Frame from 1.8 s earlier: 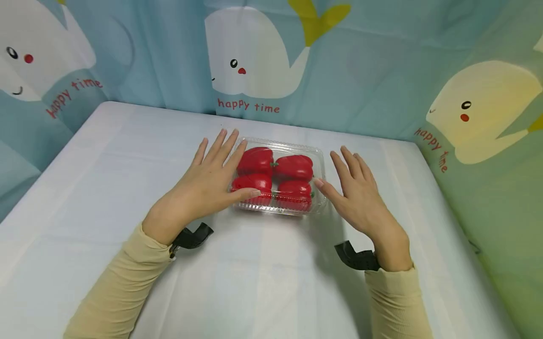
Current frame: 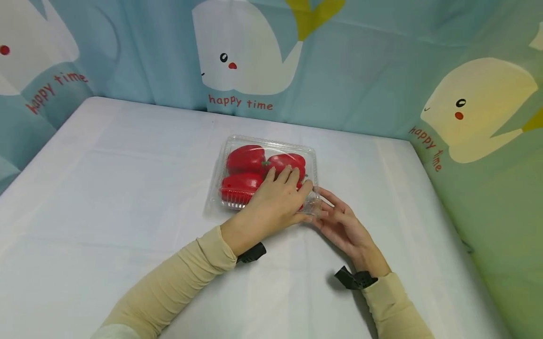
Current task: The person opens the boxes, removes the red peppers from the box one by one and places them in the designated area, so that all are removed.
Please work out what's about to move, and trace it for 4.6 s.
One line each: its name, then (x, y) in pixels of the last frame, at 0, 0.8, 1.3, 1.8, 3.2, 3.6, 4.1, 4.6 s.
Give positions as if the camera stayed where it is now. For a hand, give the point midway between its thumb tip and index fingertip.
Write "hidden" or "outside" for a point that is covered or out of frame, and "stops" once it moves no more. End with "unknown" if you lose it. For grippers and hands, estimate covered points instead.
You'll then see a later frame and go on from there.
clear plastic clamshell box: (264, 175) (265, 175) (265, 174) (265, 174) (264, 173) (270, 171) (275, 171) (277, 172)
left hand: (319, 202) (320, 201) (322, 207) (325, 208) (303, 193) (275, 185) (277, 182) (278, 172)

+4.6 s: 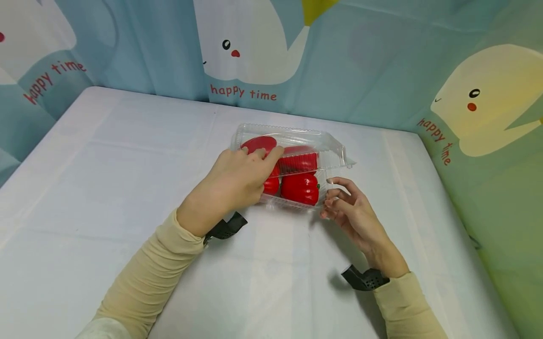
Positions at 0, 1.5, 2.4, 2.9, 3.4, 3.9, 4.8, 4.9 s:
left hand: (282, 167) (276, 169) (257, 114) (252, 104) (249, 108) (257, 118) unknown

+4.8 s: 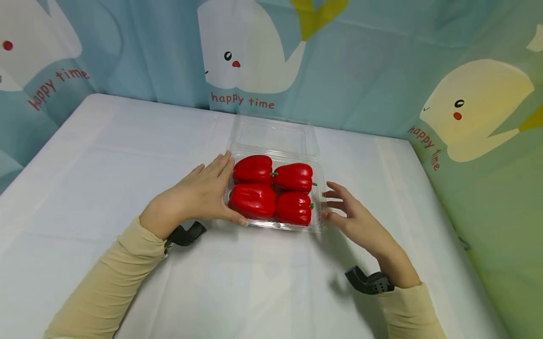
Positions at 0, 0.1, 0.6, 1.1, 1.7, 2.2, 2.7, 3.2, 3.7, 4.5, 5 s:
right hand: (335, 197) (337, 191) (317, 165) (302, 177) stops

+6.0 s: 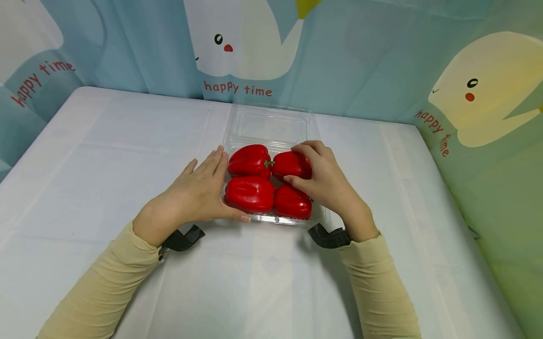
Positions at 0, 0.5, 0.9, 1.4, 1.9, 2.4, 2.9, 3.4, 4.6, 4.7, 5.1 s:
red bell pepper: (292, 166) (294, 166) (293, 165) (298, 161) (308, 156) (320, 153) (335, 150) (349, 151) (345, 164) stops
right hand: (300, 164) (302, 162) (300, 164) (307, 157) (317, 153) (330, 150) (346, 144) (358, 146) (352, 161) (354, 161) (351, 164)

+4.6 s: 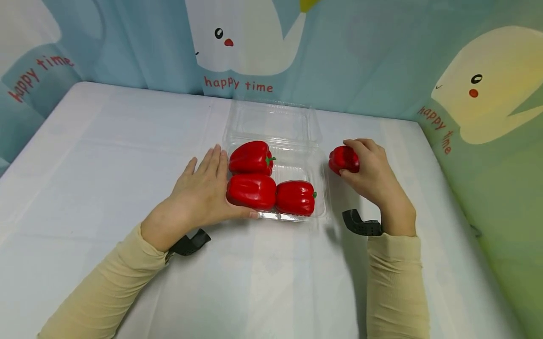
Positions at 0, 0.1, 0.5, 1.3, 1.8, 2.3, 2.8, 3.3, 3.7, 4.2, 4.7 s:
right hand: (354, 158) (356, 158) (353, 162) (352, 158) (341, 158) (317, 171) (300, 197) (292, 199) stops

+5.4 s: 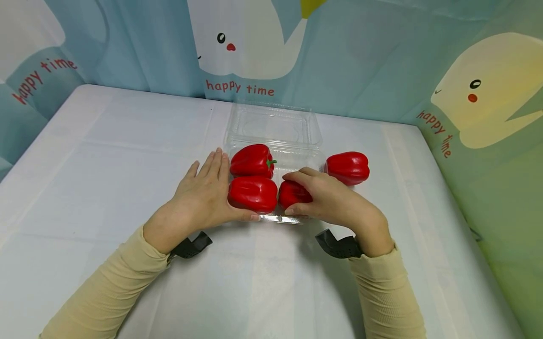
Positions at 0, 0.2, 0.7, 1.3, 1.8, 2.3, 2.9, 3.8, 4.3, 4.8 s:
red bell pepper: (297, 195) (297, 192) (297, 191) (303, 181) (319, 170) (342, 161) (373, 153) (390, 160) (387, 167) (383, 171)
right hand: (296, 197) (297, 194) (298, 194) (305, 182) (323, 169) (347, 158) (379, 150) (400, 158) (396, 166) (391, 170)

